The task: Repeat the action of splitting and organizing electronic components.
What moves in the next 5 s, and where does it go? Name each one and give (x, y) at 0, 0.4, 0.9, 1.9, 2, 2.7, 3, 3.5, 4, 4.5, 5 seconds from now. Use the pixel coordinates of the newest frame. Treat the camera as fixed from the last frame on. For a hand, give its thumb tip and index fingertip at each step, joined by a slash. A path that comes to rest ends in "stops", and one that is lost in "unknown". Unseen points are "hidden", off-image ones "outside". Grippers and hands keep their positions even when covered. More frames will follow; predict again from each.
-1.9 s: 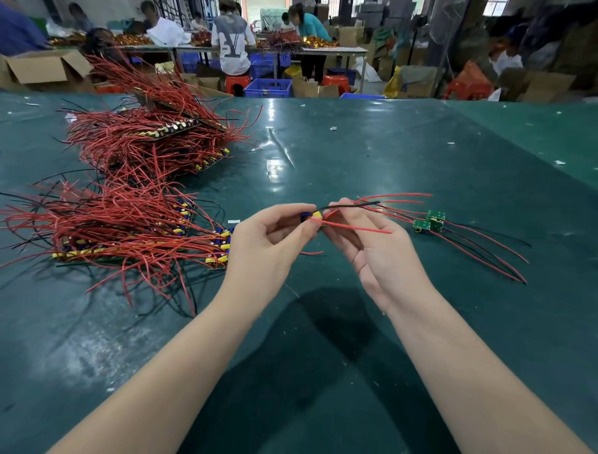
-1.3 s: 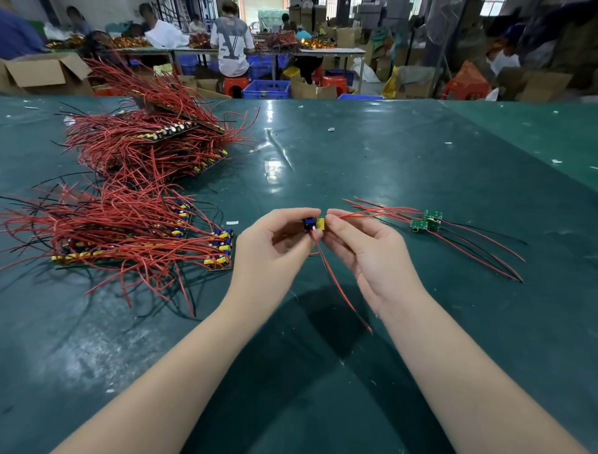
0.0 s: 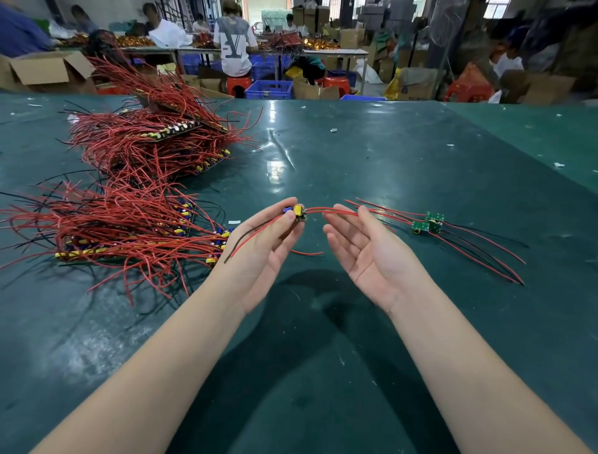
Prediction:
small circuit board with red and black wires: (295, 212) (295, 212) (287, 209) (311, 222) (309, 222) (295, 218) (293, 217) (277, 213) (279, 206) (319, 227) (308, 229)
left hand: (293, 218)/(298, 203) (292, 218)/(297, 204) (284, 214)/(291, 200) (309, 227)/(312, 211) (309, 228)/(312, 212) (291, 224)/(298, 209) (292, 225)/(299, 209) (276, 219)/(280, 205) (279, 212)/(283, 197) (317, 228)/(323, 213) (292, 217)/(305, 208)
right hand: (356, 207)/(333, 210) (355, 210)/(342, 209) (380, 197)/(358, 199) (333, 217)/(325, 219) (332, 216)/(325, 219) (397, 201)/(360, 198) (387, 197)/(359, 196) (381, 204)/(380, 198) (364, 205)/(360, 205) (321, 224)/(317, 225) (317, 228)/(312, 221)

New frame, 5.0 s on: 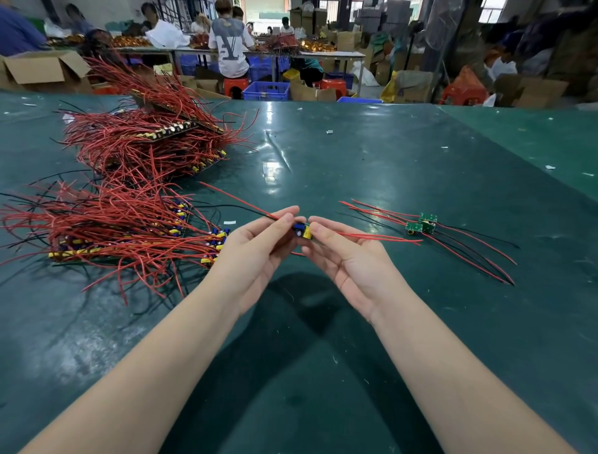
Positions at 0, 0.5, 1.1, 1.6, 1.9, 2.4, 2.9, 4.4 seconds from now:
small circuit board with red and black wires: (303, 229) (308, 229) (305, 226) (308, 228) (309, 227) (308, 230) (309, 231) (339, 221)
left hand: (287, 218)/(300, 209) (293, 229)/(291, 214) (291, 224)/(296, 213) (288, 219)/(293, 216) (297, 223)/(305, 222) (285, 218)/(299, 213) (262, 206)/(278, 202) (237, 200)/(261, 200)
right hand: (312, 229)/(306, 222) (305, 237)/(311, 221) (307, 232)/(311, 221) (314, 230)/(310, 226) (313, 229)/(310, 225) (308, 229)/(308, 226) (307, 229)/(308, 224) (342, 218)/(342, 217)

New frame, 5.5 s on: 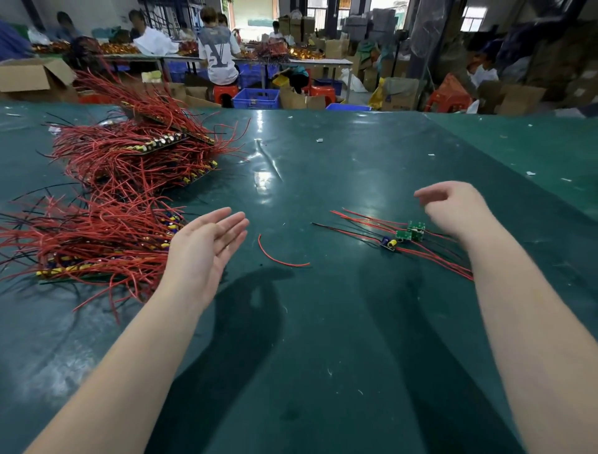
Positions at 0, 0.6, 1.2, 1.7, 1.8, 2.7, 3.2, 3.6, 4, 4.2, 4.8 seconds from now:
small circuit board with red and black wires: (418, 227) (414, 224) (367, 164) (336, 183) stops
small green circuit board with wires: (417, 235) (413, 233) (369, 171) (344, 194) stops
strip of wired circuit boards: hidden hidden hidden hidden hidden hidden (202, 261) (264, 260) (286, 254) (284, 256) (286, 264)
strip of wired circuit boards: hidden hidden hidden hidden hidden hidden (212, 260) (272, 260) (296, 254) (295, 254) (295, 259)
left hand: (221, 232)/(231, 212) (227, 230)/(237, 213) (233, 238)/(249, 217) (231, 243)/(249, 221) (233, 242)/(250, 221) (214, 228)/(229, 211) (217, 249)/(210, 241) (273, 246)/(274, 237) (267, 223)/(266, 214) (278, 232)/(271, 227) (288, 242)/(288, 242)
right hand: (435, 207)/(413, 196) (415, 238)/(402, 222) (374, 172)/(364, 158) (357, 185)/(344, 179) (356, 205)/(358, 198) (390, 229)/(401, 217) (288, 244)/(300, 210) (282, 247)/(284, 249) (296, 235)/(292, 242) (293, 239)/(288, 240) (284, 252)/(284, 244)

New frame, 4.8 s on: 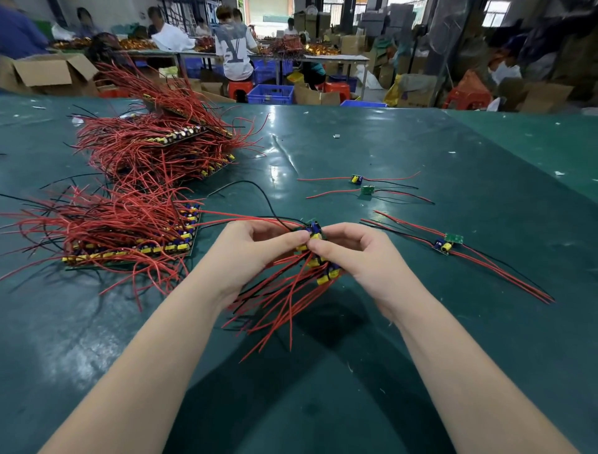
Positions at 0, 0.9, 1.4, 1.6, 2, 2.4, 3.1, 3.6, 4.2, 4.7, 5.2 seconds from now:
strip of wired circuit boards: (311, 257) (314, 255) (309, 255) (308, 257) (309, 257) (310, 258) (313, 262) (316, 266) stops
strip of wired circuit boards: (324, 253) (328, 249) (326, 248) (326, 249) (327, 250) (328, 251) (329, 255) (333, 257) (335, 260) (334, 261) (341, 254)
right hand: (306, 246)/(307, 238) (318, 233)/(305, 226) (321, 236)/(308, 229) (322, 238)/(309, 234) (323, 238)/(310, 232) (323, 239)/(309, 235) (323, 239)/(313, 235) (322, 237)/(314, 235) (328, 237)/(313, 235) (328, 238)/(310, 239) (330, 229)/(311, 236)

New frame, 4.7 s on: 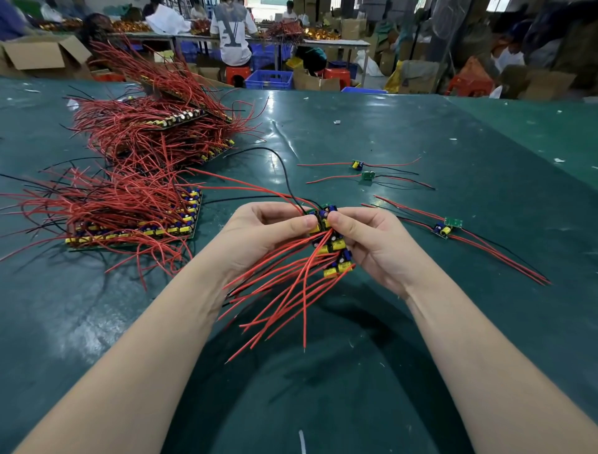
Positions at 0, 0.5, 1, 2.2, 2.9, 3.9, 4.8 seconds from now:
strip of wired circuit boards: (322, 246) (323, 244) (253, 201) hidden (226, 203) stops
strip of wired circuit boards: (337, 242) (344, 235) (347, 225) (285, 168) (303, 214) hidden hidden
left hand: (314, 222)/(314, 219) (313, 222)/(324, 217) (243, 180)/(238, 180) (276, 180)/(276, 177) (319, 216)/(316, 210) (292, 219)/(281, 195) (309, 213)/(317, 214)
right hand: (331, 219)/(314, 220) (334, 210)/(315, 217) (341, 202)/(334, 209) (333, 209)/(331, 196) (333, 208)/(326, 207) (324, 215)/(330, 205) (339, 209)/(348, 200)

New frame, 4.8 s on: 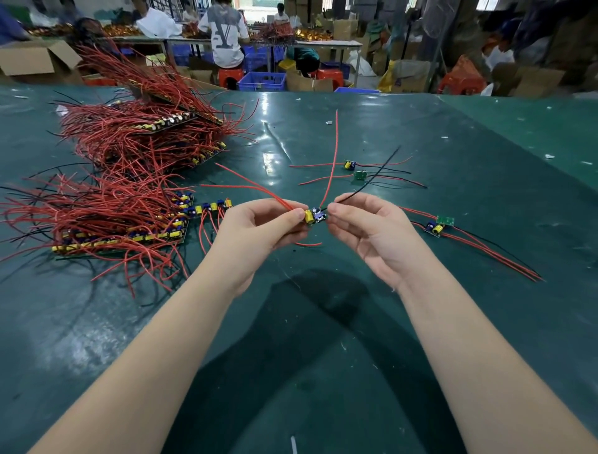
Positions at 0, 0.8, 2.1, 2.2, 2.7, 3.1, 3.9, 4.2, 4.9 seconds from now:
small circuit board with red and black wires: (315, 215) (312, 219) (307, 205) (308, 205) (301, 212) (306, 219) (304, 225) (295, 223) (306, 216)
left hand: (298, 215)/(306, 216) (295, 212)/(303, 206) (287, 202)/(283, 193) (286, 200)/(284, 191) (276, 199)/(270, 189) (262, 186)/(271, 177) (217, 167)/(236, 160) (206, 171)/(224, 166) (299, 214)/(308, 208)
right hand: (328, 210)/(336, 201) (329, 216)/(326, 204) (315, 214)/(317, 205) (319, 213)/(312, 205) (311, 216)/(308, 211) (306, 222)/(302, 217) (302, 225)/(300, 225) (294, 223)/(289, 223) (305, 217)/(303, 211)

